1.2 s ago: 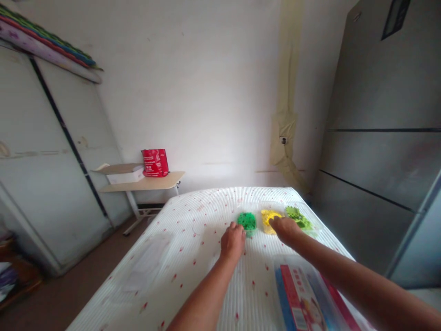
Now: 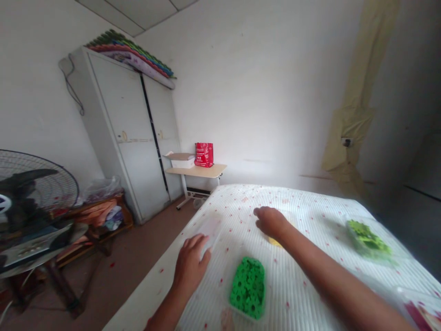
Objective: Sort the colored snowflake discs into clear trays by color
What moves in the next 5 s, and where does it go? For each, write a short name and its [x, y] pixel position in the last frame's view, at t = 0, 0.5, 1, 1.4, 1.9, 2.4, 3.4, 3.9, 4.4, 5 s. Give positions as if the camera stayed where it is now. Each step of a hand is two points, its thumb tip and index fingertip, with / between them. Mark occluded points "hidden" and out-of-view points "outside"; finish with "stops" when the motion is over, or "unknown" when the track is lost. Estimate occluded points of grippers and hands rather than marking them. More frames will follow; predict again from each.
clear tray of dark green discs: [248, 288] [248, 288] [248, 288] [248, 288] [248, 288] [248, 288] [250, 285] [251, 286] [253, 290] [277, 271]
plain clear lid: [207, 234] [207, 233] [206, 230] [231, 265] [247, 276] [247, 280] [249, 278] [250, 279] [253, 283] [274, 262]
left hand: [206, 252]/[209, 241] [210, 248]/[209, 235] [195, 235]/[198, 226] [209, 260]/[216, 261] [223, 282]/[219, 290] [240, 239]/[235, 246] [243, 241]/[237, 249] [239, 252]/[233, 262] [241, 271]/[235, 277] [257, 261]/[252, 260]
right hand: [261, 221]/[257, 218] [250, 237]/[250, 241] [258, 233]/[254, 227] [258, 230]/[251, 225] [263, 242]/[260, 247] [267, 242]/[268, 254] [267, 243]/[266, 253] [273, 241]/[267, 246] [274, 274]/[270, 256] [351, 306]/[338, 294]

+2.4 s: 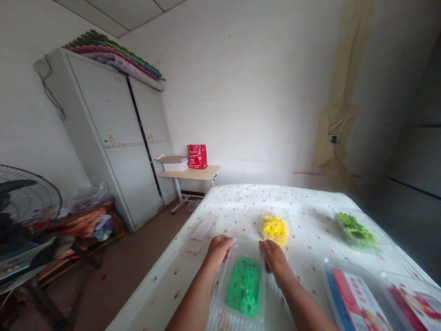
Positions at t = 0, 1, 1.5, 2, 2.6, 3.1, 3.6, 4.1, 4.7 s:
clear tray of dark green discs: [244, 287] [245, 284] [246, 284] [249, 289] [270, 267] [323, 231] [331, 242] [326, 241] [326, 241]
clear tray of lime green pieces: [355, 230] [355, 230] [355, 230] [355, 230] [355, 230] [355, 230] [355, 230] [344, 211] [290, 198]
plain clear lid: [243, 279] [244, 277] [246, 278] [248, 282] [268, 259] [324, 226] [332, 237] [328, 236] [328, 236]
left hand: [235, 239]/[230, 246] [237, 240]/[233, 249] [234, 252]/[228, 262] [236, 271]/[230, 277] [252, 259]/[247, 259] [309, 217]/[306, 217] [316, 232]/[315, 240] [267, 221]/[261, 213] [262, 228]/[261, 232]
right hand: [261, 240]/[262, 252] [261, 241]/[261, 250] [267, 238]/[262, 244] [267, 270]/[263, 253] [339, 295]/[327, 284] [381, 237]/[378, 238] [381, 237]/[383, 242] [358, 219]/[361, 223] [306, 205]/[305, 194]

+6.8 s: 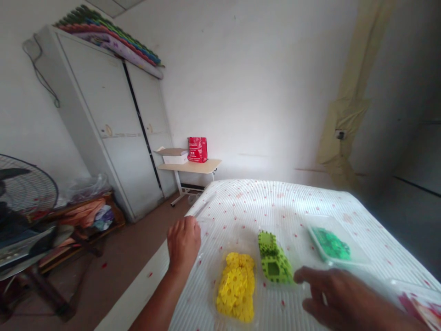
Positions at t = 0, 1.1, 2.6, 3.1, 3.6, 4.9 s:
clear tray of yellow discs: [236, 286] [236, 286] [222, 296] [220, 296] [220, 298] [391, 247]
clear lid with red label: [198, 211] [234, 279] [220, 287] [218, 286] [218, 291] [390, 240]
left hand: [196, 224]/[197, 226] [216, 279]/[211, 282] [217, 249]/[214, 261] [219, 253]/[215, 264] [215, 269]/[211, 253] [265, 246]/[255, 238]
right hand: [310, 302]/[292, 285] [258, 304]/[253, 275] [240, 290]/[240, 294] [236, 297]/[236, 296] [236, 296]/[234, 286] [412, 245]/[408, 250]

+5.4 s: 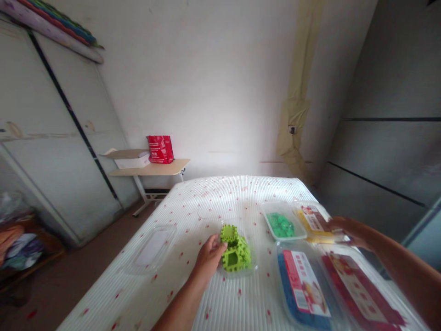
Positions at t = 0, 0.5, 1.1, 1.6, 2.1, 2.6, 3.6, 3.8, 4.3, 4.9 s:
clear tray of lime green pieces: [235, 249] [236, 249] [237, 250] [222, 271] [222, 271] [225, 271] [226, 270] [226, 271] [226, 270] [252, 254]
clear lid with red label: [152, 248] [154, 245] [135, 242] [177, 241] [223, 259] [225, 263] [226, 262] [226, 263] [226, 263] [252, 248]
left hand: [226, 243]/[223, 236] [164, 257]/[162, 247] [134, 258]/[137, 260] [150, 253]/[149, 254] [203, 268]/[199, 277] [204, 273]/[206, 261] [212, 238]/[209, 246] [211, 238]/[210, 246] [212, 240]/[209, 251] [236, 240]/[237, 238]
right hand: [330, 222]/[327, 225] [329, 214]/[325, 216] [250, 290]/[231, 270] [234, 258]/[225, 234] [238, 226]/[230, 220] [240, 234]/[232, 228] [237, 233]/[239, 236] [238, 233]/[240, 236] [237, 234]/[241, 237] [282, 216]/[280, 215]

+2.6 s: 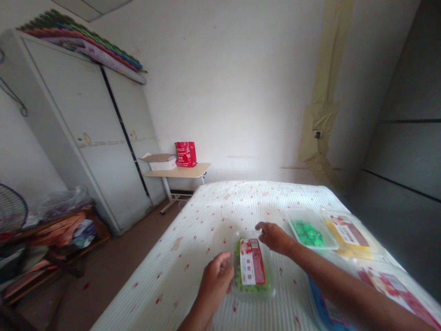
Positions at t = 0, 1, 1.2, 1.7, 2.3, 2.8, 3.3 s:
clear tray of lime green pieces: [252, 269] [253, 268] [253, 269] [253, 268] [279, 256] [285, 249] [285, 234]
clear lid with red label: [252, 262] [253, 261] [253, 261] [253, 261] [279, 251] [285, 243] [285, 229]
left hand: [232, 268]/[233, 258] [238, 237]/[235, 244] [237, 237]/[236, 245] [238, 239]/[235, 250] [261, 242]/[261, 240] [268, 237]/[266, 234] [270, 223]/[269, 223]
right hand: [264, 237]/[255, 231] [261, 236]/[264, 238] [261, 236]/[264, 239] [261, 236]/[266, 240] [310, 222]/[307, 221] [393, 257]/[384, 249] [388, 243]/[368, 234]

